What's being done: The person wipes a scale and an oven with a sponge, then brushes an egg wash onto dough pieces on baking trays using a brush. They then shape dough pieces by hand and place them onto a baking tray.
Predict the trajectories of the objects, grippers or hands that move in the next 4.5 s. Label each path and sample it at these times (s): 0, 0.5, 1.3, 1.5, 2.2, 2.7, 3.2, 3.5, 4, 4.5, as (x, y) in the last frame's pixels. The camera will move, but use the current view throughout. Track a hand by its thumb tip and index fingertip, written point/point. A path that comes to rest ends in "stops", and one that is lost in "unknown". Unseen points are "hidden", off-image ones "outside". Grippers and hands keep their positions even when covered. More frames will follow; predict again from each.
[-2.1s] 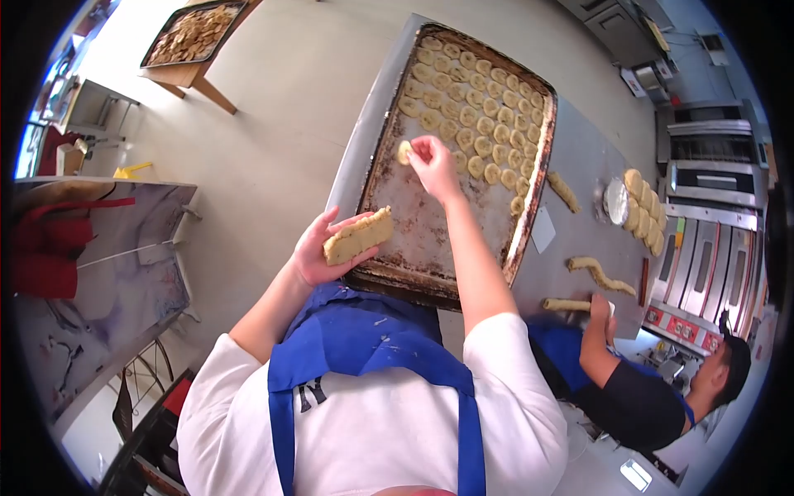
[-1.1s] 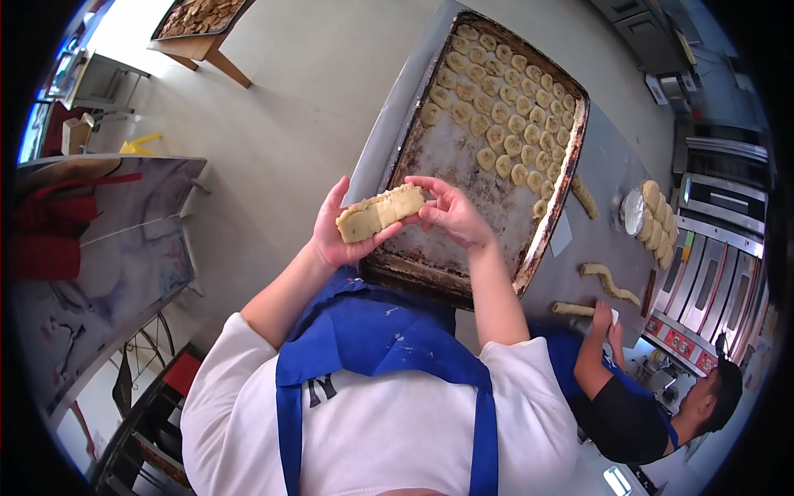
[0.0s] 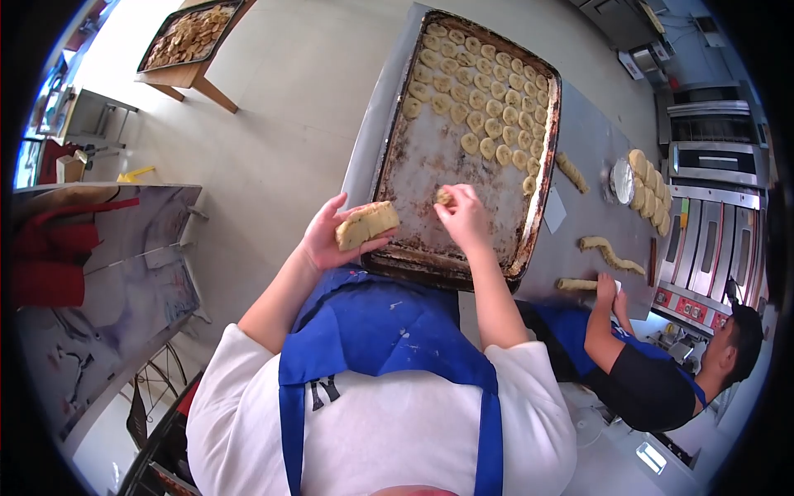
sliced dough log: (367, 224) (365, 226) (367, 235) (367, 236) (371, 240) (359, 236) (362, 233) (359, 233) (360, 220) (375, 231)
round dough slice: (444, 196) hidden hidden hidden (429, 200) (410, 137) (409, 132) stops
right hand: (438, 203)/(444, 190) (423, 172)/(438, 149) (419, 177)/(441, 152) (428, 175)/(449, 157) (426, 199)/(432, 193) (421, 135)/(427, 125) (407, 137)/(416, 124) (406, 128)/(418, 121) (416, 143)/(419, 129) (412, 225)/(406, 211)

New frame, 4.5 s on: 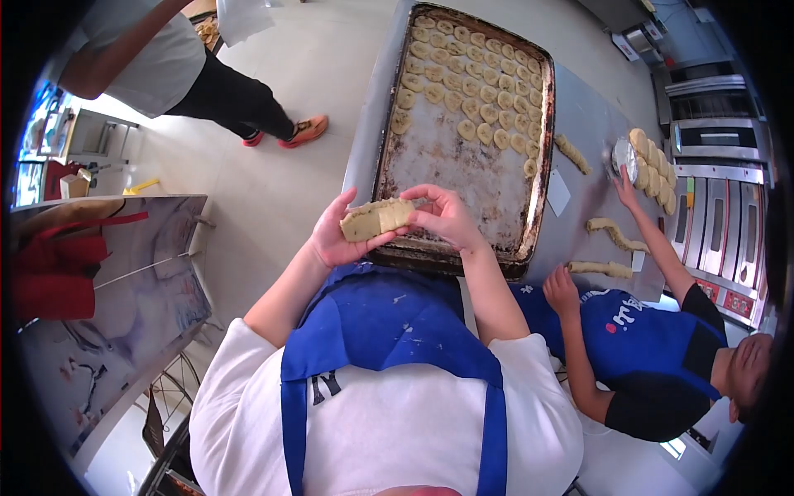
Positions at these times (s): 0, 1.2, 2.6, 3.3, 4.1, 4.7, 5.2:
sliced dough log: (376, 219) (395, 225) (374, 228) (365, 223) (347, 223) (384, 223) (376, 229)
round dough slice: hidden (444, 201) (442, 205) (428, 189) (401, 148) stops
left hand: (353, 186)/(397, 204) (374, 189)/(409, 206) (346, 200)/(386, 207) (336, 198)/(377, 203) (315, 204)/(358, 204) (363, 192)/(399, 208) (357, 195)/(395, 215)
right hand: (411, 210)/(405, 197) (434, 209)/(442, 203) (454, 183)/(463, 177) (427, 185)/(437, 175) (403, 154)/(409, 142) (410, 207)/(404, 203) (409, 235)/(402, 214)

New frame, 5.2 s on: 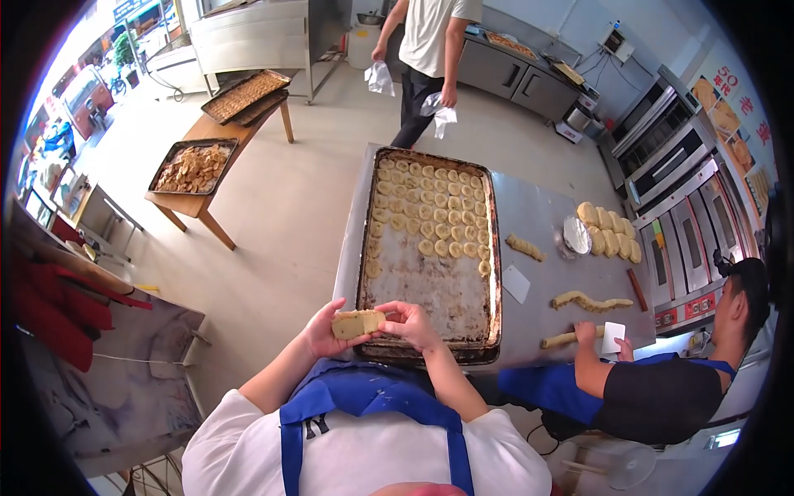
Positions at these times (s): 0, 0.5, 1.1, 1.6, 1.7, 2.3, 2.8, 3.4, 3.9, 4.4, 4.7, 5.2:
sliced dough log: (357, 324) (356, 321) (354, 322) (353, 322) (350, 321) (350, 324) (345, 324) (344, 321) (348, 318) (364, 311) (363, 303) (356, 309)
round dough slice: hidden (412, 305) hidden hidden hidden (411, 305) (402, 282) (389, 233) stops
round dough slice: hidden hidden hidden hidden hidden hidden hidden hidden hidden hidden (381, 302) (404, 237)
left hand: (341, 298)/(371, 313) (347, 302)/(368, 311) (334, 301)/(360, 303) (333, 303)/(359, 306) (333, 302)/(359, 307) (335, 305)/(361, 310) (327, 308)/(353, 308) (325, 305)/(351, 306) (330, 302)/(356, 303) (360, 298)/(375, 302) (375, 307)/(374, 302) (366, 310)/(365, 305)
right hand: (383, 325)/(376, 311) (408, 309)/(411, 298) (401, 286)/(409, 267) (400, 279)/(416, 256) (399, 276)/(414, 254) (409, 308)/(418, 300) (397, 284)/(404, 278) (392, 233)/(398, 227) (386, 234)/(393, 220) (382, 305)/(377, 293) (384, 308)/(379, 298) (410, 240)/(404, 234)

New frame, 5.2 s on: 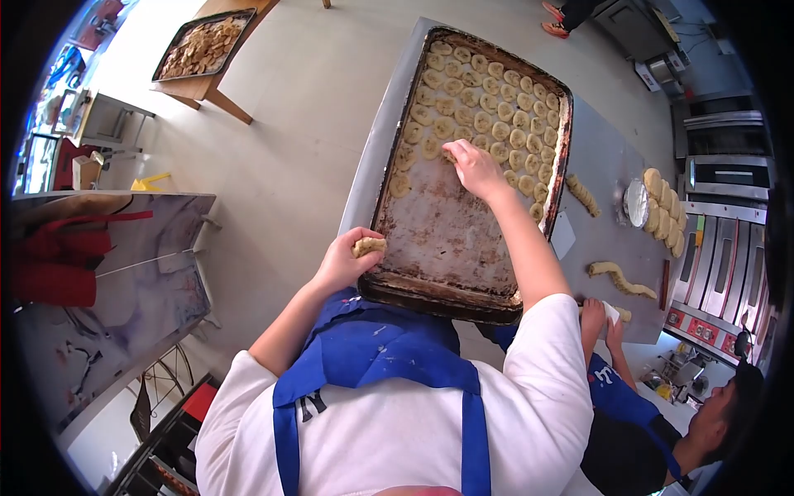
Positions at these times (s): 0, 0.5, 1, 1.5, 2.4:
left hand: (381, 252)/(382, 242) (385, 255)/(386, 245) (381, 260)/(382, 250) (380, 258)/(382, 247) (359, 242)/(380, 239)
right hand: (456, 159)/(450, 149) (453, 164)/(458, 151) (458, 161)/(451, 153) (444, 130)/(453, 106) (437, 142)/(444, 140)

